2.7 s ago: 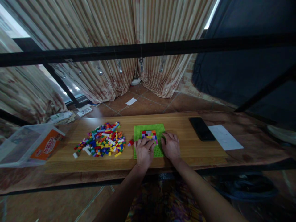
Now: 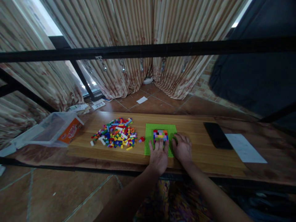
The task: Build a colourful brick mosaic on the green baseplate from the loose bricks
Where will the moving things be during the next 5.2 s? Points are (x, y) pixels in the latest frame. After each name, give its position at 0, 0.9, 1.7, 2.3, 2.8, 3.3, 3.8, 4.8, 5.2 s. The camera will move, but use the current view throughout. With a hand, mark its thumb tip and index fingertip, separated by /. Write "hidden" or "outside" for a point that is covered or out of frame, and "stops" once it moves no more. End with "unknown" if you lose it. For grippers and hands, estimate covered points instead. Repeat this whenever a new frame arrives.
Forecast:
left hand: (165, 152)/(168, 142) (126, 155)/(127, 148) (122, 149)/(123, 145) (133, 145)/(134, 141) (125, 148)/(127, 142) (133, 146)/(134, 145) (136, 147)/(137, 148) (155, 142)/(160, 141) (154, 143)/(159, 141)

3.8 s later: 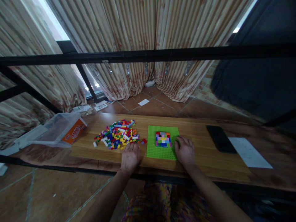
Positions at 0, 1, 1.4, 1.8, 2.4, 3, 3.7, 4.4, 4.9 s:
left hand: (139, 148)/(139, 149) (158, 144)/(163, 143) (157, 145)/(162, 143) (158, 145)/(162, 144) (157, 147)/(160, 141) (159, 153)/(160, 143) (153, 156)/(155, 144) (119, 149)/(121, 144) (119, 148)/(122, 145)

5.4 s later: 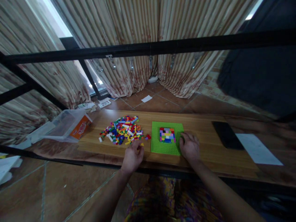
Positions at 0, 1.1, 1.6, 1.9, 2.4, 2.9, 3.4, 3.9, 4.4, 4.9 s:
small yellow brick: (142, 144) hidden hidden (164, 137) (163, 139) stops
left hand: (141, 147)/(143, 143) (165, 141)/(165, 141) (165, 140)/(165, 142) (164, 140)/(161, 138) (166, 139)/(160, 138) (148, 148)/(151, 147) (137, 148)/(140, 142) (99, 144)/(97, 139) (102, 135)/(100, 132) (111, 132)/(110, 128)

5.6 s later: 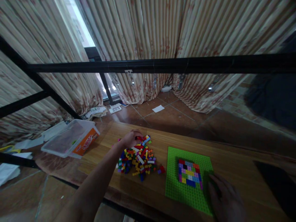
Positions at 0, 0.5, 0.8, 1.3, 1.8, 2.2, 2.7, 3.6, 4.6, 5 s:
small orange brick: hidden hidden hidden (142, 167) (178, 214) outside outside (142, 200) (143, 185) (144, 180)
small red brick: hidden hidden hidden (143, 164) (181, 210) hidden hidden (166, 167) (158, 159) (158, 159)
right hand: (210, 186)/(209, 177) (210, 185)/(209, 176) (210, 185)/(208, 175) (212, 184)/(209, 175) outside/(179, 202) outside outside (167, 167)/(162, 164) (163, 172)/(159, 168) (160, 172)/(157, 165)

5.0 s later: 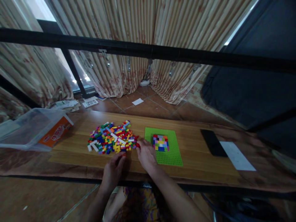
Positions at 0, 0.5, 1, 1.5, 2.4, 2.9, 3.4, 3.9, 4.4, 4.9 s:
small orange brick: (123, 155) (126, 158) (141, 156) (154, 136) hidden hidden hidden (154, 137) stops
left hand: (125, 157)/(125, 154) (128, 159)/(129, 154) (137, 162)/(138, 155) (150, 140)/(151, 133) (153, 136)/(152, 132) unknown
right hand: (138, 147)/(135, 143) (136, 160)/(131, 154) (143, 156)/(139, 155) (155, 138)/(153, 136) (156, 138)/(153, 136) (155, 135)/(154, 136) (156, 134)/(155, 135) (151, 149)/(148, 148) (123, 145)/(121, 145) (120, 144)/(119, 144)

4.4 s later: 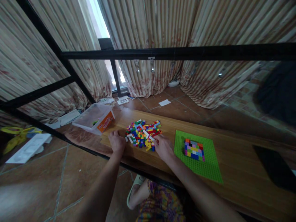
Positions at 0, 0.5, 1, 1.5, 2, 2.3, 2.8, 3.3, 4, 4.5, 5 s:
long white brick: (153, 139) (153, 139) (198, 151) (192, 139) (192, 140) (192, 140) (192, 141) (194, 143) stops
right hand: (155, 142)/(153, 142) (154, 140)/(152, 140) (201, 152)/(199, 149) (195, 139)/(192, 137) (194, 140)/(191, 139) (195, 141)/(191, 141) (195, 141)/(192, 135) (199, 155)/(194, 152) (167, 151)/(162, 149) (149, 136)/(145, 134) (149, 135)/(145, 133)

